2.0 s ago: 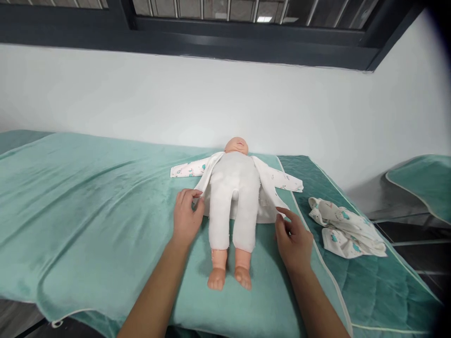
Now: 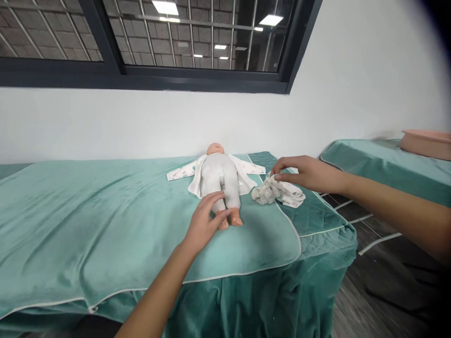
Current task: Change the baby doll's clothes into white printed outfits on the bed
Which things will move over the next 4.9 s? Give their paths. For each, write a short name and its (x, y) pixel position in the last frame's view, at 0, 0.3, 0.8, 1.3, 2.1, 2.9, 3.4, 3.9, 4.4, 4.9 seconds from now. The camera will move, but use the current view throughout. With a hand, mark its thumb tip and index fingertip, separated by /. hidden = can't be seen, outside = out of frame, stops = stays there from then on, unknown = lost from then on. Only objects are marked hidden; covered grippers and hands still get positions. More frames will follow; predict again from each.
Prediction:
white printed baby pants: (278, 192) hidden (201, 229) (212, 231) (211, 229) (221, 220) (222, 230) (225, 236) (224, 212) (223, 189)
left hand: (230, 212)/(229, 197) (236, 193)/(233, 188) (203, 176)/(207, 181) (210, 179)/(213, 178) (211, 192)/(224, 196) (221, 197)/(228, 194) (231, 205)/(228, 207) (239, 215)/(241, 213) (239, 211)/(240, 204) (225, 183)/(229, 178)
right hand: (275, 178)/(275, 178) (256, 154)/(257, 149) (238, 155)/(240, 159) (220, 209)/(221, 212) (223, 203)/(220, 211) (233, 190)/(224, 190) (241, 211)/(235, 213) (242, 214)/(239, 213) (249, 199)/(248, 200) (242, 183)/(242, 186)

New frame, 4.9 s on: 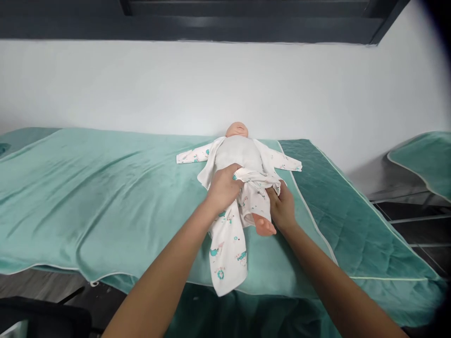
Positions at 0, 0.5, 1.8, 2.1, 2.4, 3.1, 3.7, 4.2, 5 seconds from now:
white printed baby pants: (238, 214) (227, 217) (234, 206) (231, 208) (234, 204) (255, 238) (251, 245) (245, 237) (237, 207)
left hand: (242, 180)/(249, 174) (228, 182)/(225, 183) (231, 194)/(229, 182) (217, 179)/(221, 175) (220, 182)/(220, 178) (234, 240)/(242, 236) (223, 244)/(227, 253) (218, 219)/(222, 226) (217, 182)/(217, 182)
right hand: (267, 183)/(265, 186) (237, 202)/(239, 195) (235, 174)/(231, 174) (229, 198)/(225, 195) (230, 185)/(226, 185) (237, 214)/(237, 210) (235, 226)/(239, 213) (234, 212)/(242, 213) (236, 187)/(242, 193)

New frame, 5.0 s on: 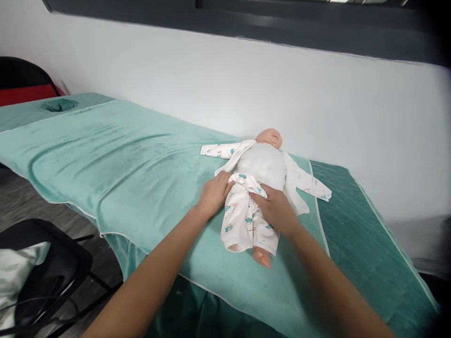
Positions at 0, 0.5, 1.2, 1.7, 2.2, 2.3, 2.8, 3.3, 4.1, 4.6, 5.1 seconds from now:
white printed baby pants: (247, 212) (247, 215) (248, 218) (250, 218) (251, 211) (251, 208) (250, 204) (251, 204) (256, 212) (257, 212) (254, 208)
left hand: (234, 181)/(233, 181) (228, 230)/(229, 228) (221, 210)/(226, 205) (243, 187)/(243, 188) (241, 174)/(235, 177) (241, 169)/(235, 172) (240, 164)/(236, 166) (237, 165)/(237, 171) (233, 179)/(238, 172) (231, 188)/(243, 171) (233, 180)/(244, 174)
right hand: (252, 192)/(256, 200) (253, 192)/(262, 202) (251, 198)/(253, 200) (274, 194)/(275, 203) (280, 198)/(285, 204) (282, 193)/(286, 200) (281, 173)/(285, 179) (283, 184)/(280, 189) (275, 189)/(284, 191) (274, 195)/(277, 188) (275, 190)/(275, 184)

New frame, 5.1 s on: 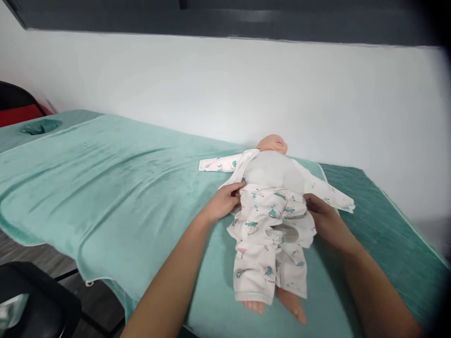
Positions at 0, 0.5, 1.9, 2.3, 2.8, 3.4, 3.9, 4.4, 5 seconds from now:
left hand: (242, 201)/(253, 193) (244, 189)/(247, 182) (252, 166)/(252, 173) (252, 169)/(252, 172) (248, 164)/(249, 168) (251, 170)/(250, 169) (252, 169)/(258, 167) (247, 166)/(247, 165) (238, 169)/(234, 172)
right hand: (294, 211)/(293, 202) (296, 200)/(295, 198) (294, 176)/(298, 180) (301, 172)/(303, 173) (297, 171)/(297, 173) (299, 174)/(299, 173) (297, 175)/(293, 175) (297, 175)/(293, 175) (309, 184)/(313, 189)

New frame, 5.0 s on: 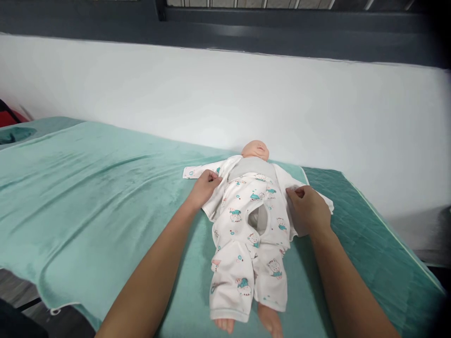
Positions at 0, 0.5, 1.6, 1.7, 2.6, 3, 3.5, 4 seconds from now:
white printed baby shirt: (287, 187) (288, 189) (308, 195) stops
left hand: (221, 178)/(217, 180) (195, 174)/(193, 174) (231, 179)/(234, 176) (236, 179)/(239, 176) (239, 167)/(238, 172) (231, 175)/(232, 177) (228, 192)/(227, 187) (230, 196)/(231, 190)
right hand: (290, 189)/(295, 194) (294, 188)/(296, 195) (278, 184)/(275, 184) (277, 184)/(273, 182) (264, 166)/(268, 171) (276, 175)/(277, 172) (279, 198)/(280, 204) (275, 205)/(275, 203)

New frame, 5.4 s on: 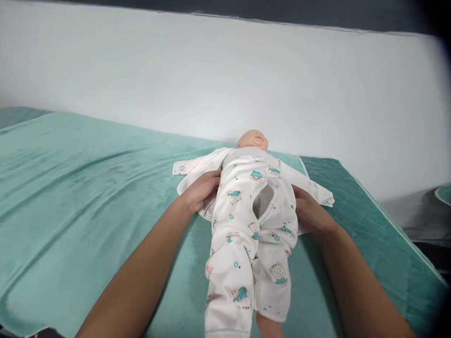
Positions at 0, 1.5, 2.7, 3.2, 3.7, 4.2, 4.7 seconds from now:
left hand: (230, 184)/(234, 177) (226, 195)/(232, 185) (225, 193)/(232, 190) (237, 189)/(239, 181) (233, 186)/(236, 177) (239, 192)/(239, 181) (236, 194)/(239, 182)
right hand: (275, 200)/(268, 187) (278, 205)/(273, 196) (277, 200)/(274, 196) (275, 198)/(271, 191) (277, 190)/(273, 179) (275, 190)/(272, 179) (271, 193)/(266, 184)

